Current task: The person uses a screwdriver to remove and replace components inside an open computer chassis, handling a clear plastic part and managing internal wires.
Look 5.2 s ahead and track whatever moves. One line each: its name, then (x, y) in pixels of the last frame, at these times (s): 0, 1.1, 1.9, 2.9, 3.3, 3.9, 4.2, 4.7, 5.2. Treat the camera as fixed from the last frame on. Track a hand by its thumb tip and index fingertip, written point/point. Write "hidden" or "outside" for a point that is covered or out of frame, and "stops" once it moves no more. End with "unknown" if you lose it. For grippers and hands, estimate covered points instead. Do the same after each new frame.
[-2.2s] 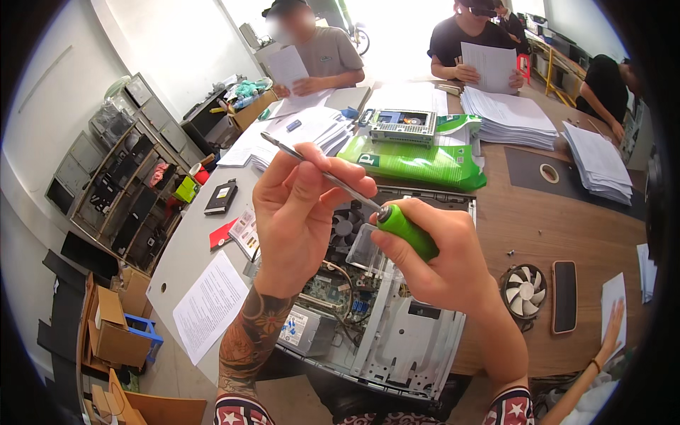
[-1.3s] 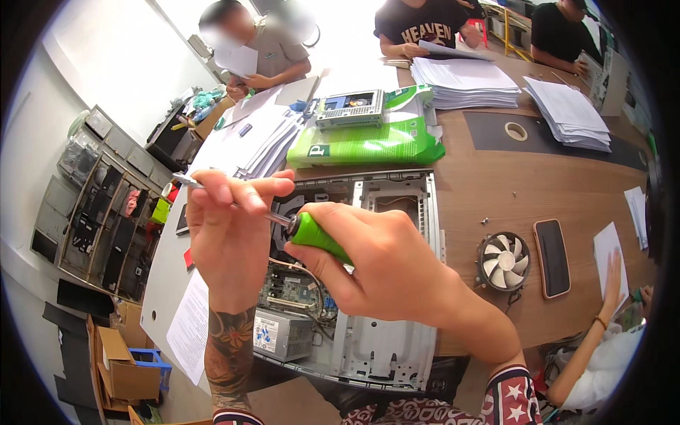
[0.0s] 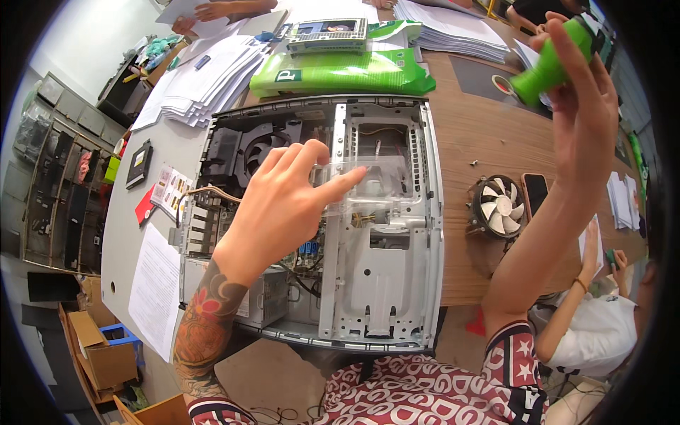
green-handled screwdriver: (544, 72) (478, 107) (468, 134) (499, 149) (504, 143) (479, 150) (486, 156) (533, 163) (473, 166)
left hand: (321, 190)/(360, 172) (311, 197)/(359, 178) (311, 201)/(361, 178) (312, 202)/(361, 183) (313, 204)/(362, 184) (318, 201)/(357, 183) (321, 200)/(358, 183) (309, 205)/(357, 183) (311, 207)/(358, 184)
right hand: (557, 39)/(544, 18) (439, 101)/(437, 92) (420, 122)/(439, 152) (447, 134)/(458, 163) (449, 132)/(470, 156) (428, 137)/(451, 159) (436, 138)/(451, 157) (461, 142)/(476, 162) (425, 153)/(448, 167)

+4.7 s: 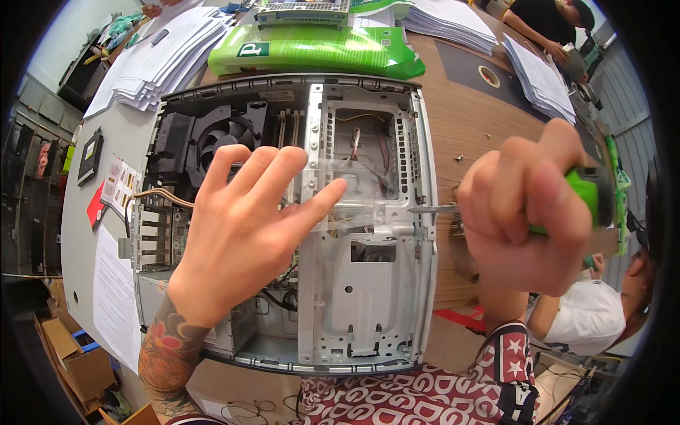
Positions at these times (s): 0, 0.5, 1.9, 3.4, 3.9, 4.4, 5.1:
green-handled screwdriver: (574, 198) (501, 186) (529, 188) (554, 138) (539, 194) (521, 192) (567, 189)
clear plastic blister pack: (338, 200) (339, 199) (336, 200) (327, 202) (321, 169) (326, 179) (330, 196)
left hand: (276, 212)/(336, 184) (278, 214)/(337, 185) (286, 211)/(341, 183) (275, 220)/(330, 186) (266, 198)/(313, 153) (267, 203)/(315, 165) (277, 214)/(331, 187)
right hand: (494, 157)/(505, 181) (443, 163)/(468, 183) (507, 174)/(517, 197) (516, 179)/(522, 170) (635, 206)/(615, 223) (624, 222)/(609, 218) (506, 242)/(524, 210)

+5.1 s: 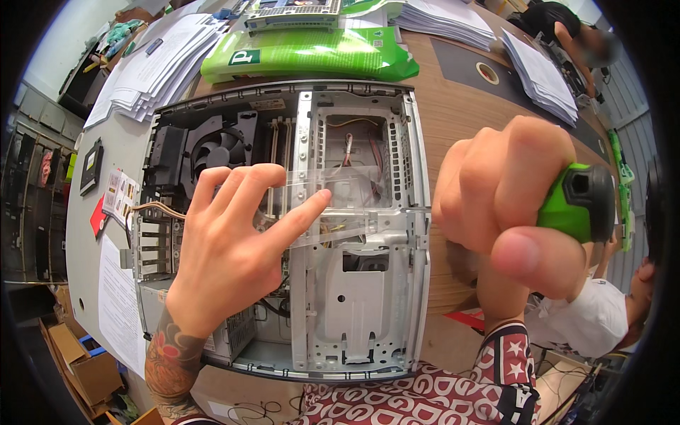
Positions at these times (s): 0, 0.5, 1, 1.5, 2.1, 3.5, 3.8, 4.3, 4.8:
green-handled screwdriver: (563, 206) (461, 193) (475, 202) (536, 218) (629, 181) (618, 190) (553, 162) (481, 174) (550, 130)
clear plastic blister pack: (321, 206) (322, 206) (323, 206) (320, 205) (327, 213) (334, 242) (333, 243) (342, 251) (312, 210)
left hand: (269, 224)/(321, 197) (268, 227)/(320, 196) (269, 231)/(319, 194) (264, 234)/(320, 194) (276, 229)/(316, 189) (275, 249)/(322, 215) (277, 251)/(324, 222) (286, 274)/(327, 233) (275, 252)/(282, 197)
right hand: (491, 264)/(515, 228) (390, 239)/(446, 222) (376, 243)/(427, 228) (391, 239)/(441, 227) (616, 191)/(594, 188) (588, 201)/(580, 193) (509, 178)/(526, 180) (408, 190)/(433, 202) (478, 122)/(494, 155)

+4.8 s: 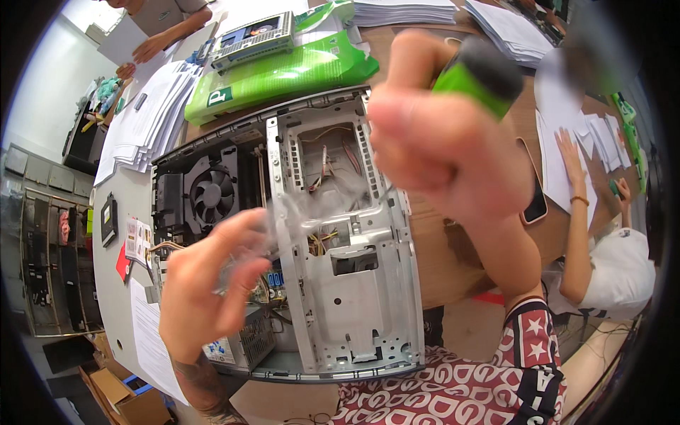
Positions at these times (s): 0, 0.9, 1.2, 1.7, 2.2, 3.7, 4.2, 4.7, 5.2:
green-handled screwdriver: (467, 85) (461, 50) (458, 57) (552, 63) (525, 58) (425, 151) (457, 181) (422, 179) (426, 155)
clear plastic blister pack: (292, 223) (254, 211) (287, 233) (286, 201) (307, 197) (322, 213) (319, 222) (326, 220) (318, 224)
left hand: (267, 264)/(263, 217) (220, 216)/(233, 165) (239, 222)/(276, 188) (257, 218)/(269, 159) (295, 233)/(298, 165) (299, 240)/(300, 214) (308, 243)/(318, 190) stops
right hand: (374, 110)/(414, 134) (424, 55)/(441, 91) (417, 73)/(436, 99) (445, 98)/(475, 154) (460, 46)/(490, 114) (351, 186)/(384, 195) (381, 208)/(414, 212) (361, 204)/(390, 202) (359, 183)/(394, 185)

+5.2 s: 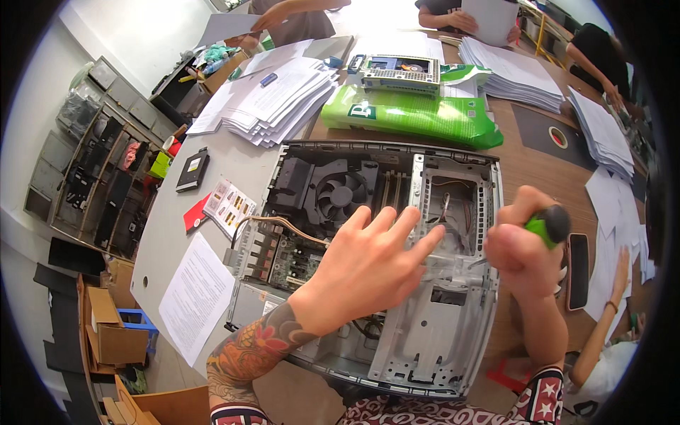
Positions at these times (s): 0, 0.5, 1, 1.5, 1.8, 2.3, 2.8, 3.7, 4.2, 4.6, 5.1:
green-handled screwdriver: (542, 229) (530, 239) (555, 245) (521, 240) (533, 226) (538, 235) (546, 249) (617, 229) (563, 195) (545, 193) (553, 204)
clear plastic blister pack: (433, 255) (438, 253) (437, 252) (441, 251) (436, 256) (435, 256) (431, 249) (432, 220) (400, 154) (423, 185) (430, 192)
left hand: (417, 267)/(445, 228) (419, 266)/(447, 228) (418, 266)/(446, 228) (422, 267)/(446, 221) (423, 267)/(440, 225) (424, 266)/(440, 223) (418, 267)/(433, 224) (423, 248)/(422, 202) (385, 204)/(352, 134) (404, 225)/(387, 150) (411, 232)/(401, 154)
right hand: (499, 234)/(514, 244) (488, 243)/(504, 249) (502, 247)/(521, 254) (481, 247)/(499, 253) (503, 232)/(519, 243) (506, 233)/(521, 244) (496, 242)/(511, 254) (605, 214)/(603, 228) (518, 182)/(518, 179) (496, 197)/(489, 177) (499, 215)/(500, 193)

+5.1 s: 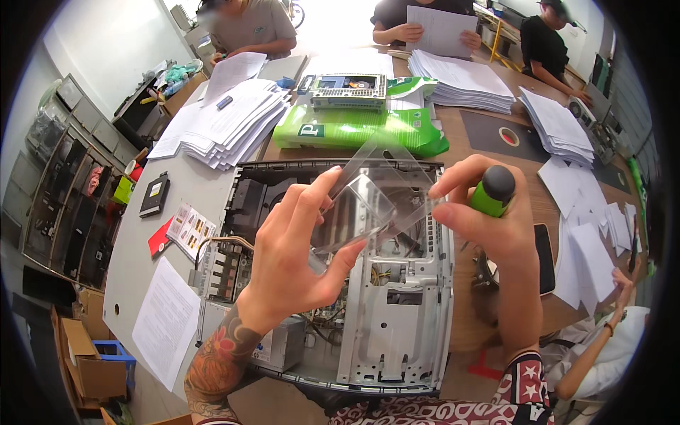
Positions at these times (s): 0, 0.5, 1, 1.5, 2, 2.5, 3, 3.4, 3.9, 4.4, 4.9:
green-handled screwdriver: (490, 198) (505, 178) (507, 188) (530, 181) (527, 182) (545, 178) (563, 187) (567, 194) (552, 211) (484, 206) (514, 220)
clear plastic blister pack: (367, 202) (387, 214) (388, 223) (348, 204) (360, 216) (370, 288) (388, 305) (387, 307) (396, 304) stops
left hand: (355, 241)/(337, 169) (369, 259)/(365, 214) (373, 273)/(354, 231) (354, 232)/(335, 191) (362, 246)/(335, 211) (347, 294)/(354, 294) (359, 319)/(361, 309) (355, 320)/(361, 310) (374, 350)/(376, 318) (374, 348)/(383, 315) (379, 346)/(370, 321)
right hand: (435, 215)/(434, 195) (456, 175)/(458, 170) (455, 183)/(454, 175) (485, 170)/(482, 158) (478, 178)/(477, 163) (503, 164)/(499, 155) (534, 181)/(517, 166) (531, 182)/(512, 176) (558, 204)/(527, 209) (456, 198)/(469, 214) (466, 218)/(486, 229)

